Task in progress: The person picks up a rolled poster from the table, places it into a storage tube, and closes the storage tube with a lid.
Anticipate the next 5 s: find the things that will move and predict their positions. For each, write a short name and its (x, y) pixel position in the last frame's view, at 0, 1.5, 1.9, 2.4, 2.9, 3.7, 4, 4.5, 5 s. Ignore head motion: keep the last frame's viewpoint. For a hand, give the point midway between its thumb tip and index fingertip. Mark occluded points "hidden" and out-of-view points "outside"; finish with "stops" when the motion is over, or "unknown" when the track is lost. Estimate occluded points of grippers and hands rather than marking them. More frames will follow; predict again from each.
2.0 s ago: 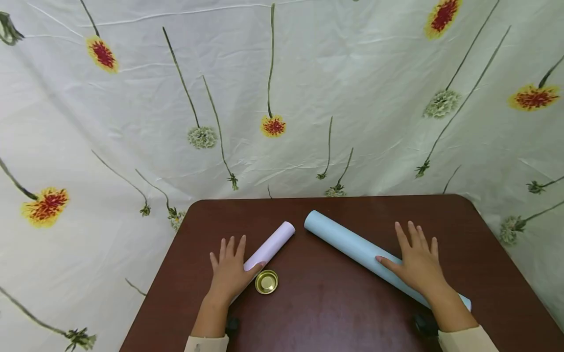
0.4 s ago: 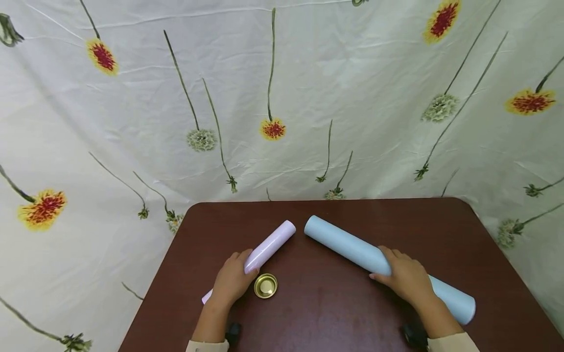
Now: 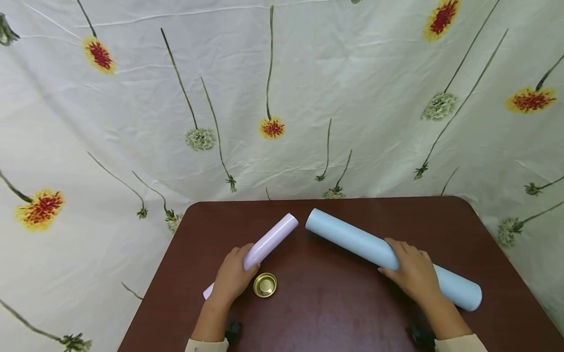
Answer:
lavender rolled poster: (255, 254) (260, 259) (260, 259) (268, 258) (269, 260) (272, 259) (274, 259) (278, 258) (280, 256)
left hand: (246, 253) (251, 256) (252, 258) (257, 260) (258, 261) (261, 260) (263, 259) (265, 258) (262, 252)

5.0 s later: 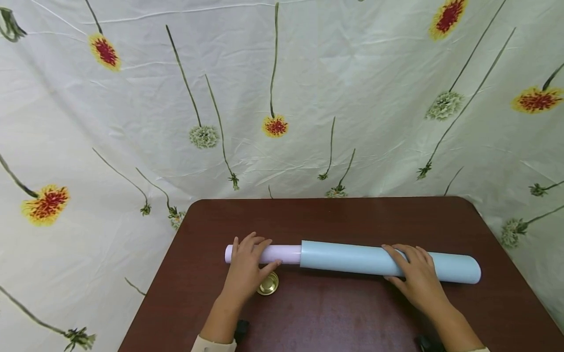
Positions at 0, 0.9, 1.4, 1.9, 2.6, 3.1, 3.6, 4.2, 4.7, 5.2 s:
left hand: (264, 250) (225, 240) (226, 241) (227, 240) (230, 239) (232, 240) (236, 240) (238, 241) (241, 240) (243, 241)

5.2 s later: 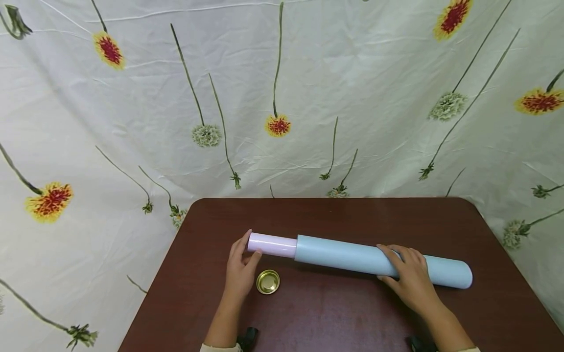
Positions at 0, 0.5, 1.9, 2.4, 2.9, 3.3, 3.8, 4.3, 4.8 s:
light blue storage tube: (380, 261) (377, 260) (373, 260) (372, 260) (372, 261) stops
left hand: (245, 240) (248, 241) (256, 244) (261, 246) (266, 249) (266, 251) (270, 253) stops
right hand: (367, 262) (364, 261) (360, 261) (359, 260) (358, 261) stops

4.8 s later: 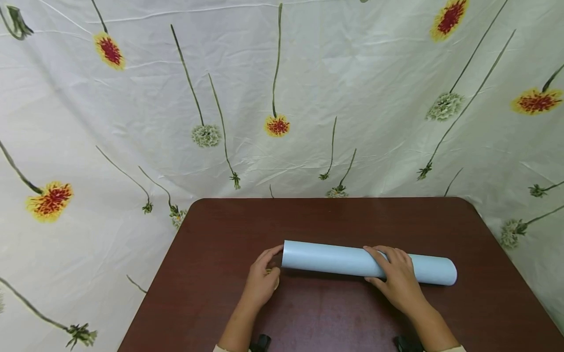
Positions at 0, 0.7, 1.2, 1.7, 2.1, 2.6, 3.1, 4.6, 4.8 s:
round gold lid: hidden (271, 281) (270, 281) (270, 281) (269, 275) (271, 261) (277, 252) hidden hidden
left hand: (269, 256) (270, 274) (265, 280) (263, 279) (265, 272) (267, 255) (268, 249) (272, 246) (272, 245)

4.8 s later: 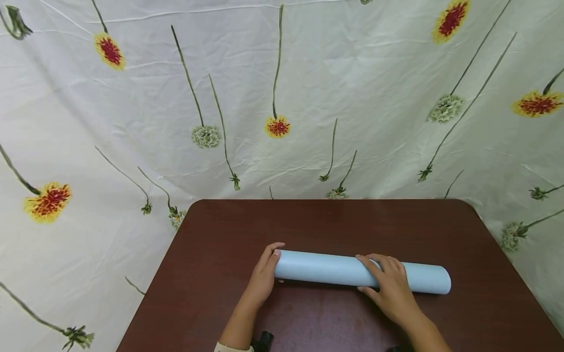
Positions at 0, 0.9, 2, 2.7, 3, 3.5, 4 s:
light blue storage tube: (360, 272) (357, 272) (346, 265) (333, 261) (332, 261) (330, 257) (330, 252)
left hand: (272, 247) (275, 252) (261, 248) (252, 245) (249, 245) (249, 250) (247, 245)
right hand: (347, 272) (343, 274) (351, 265) (378, 256) (389, 255) (387, 255) (386, 250)

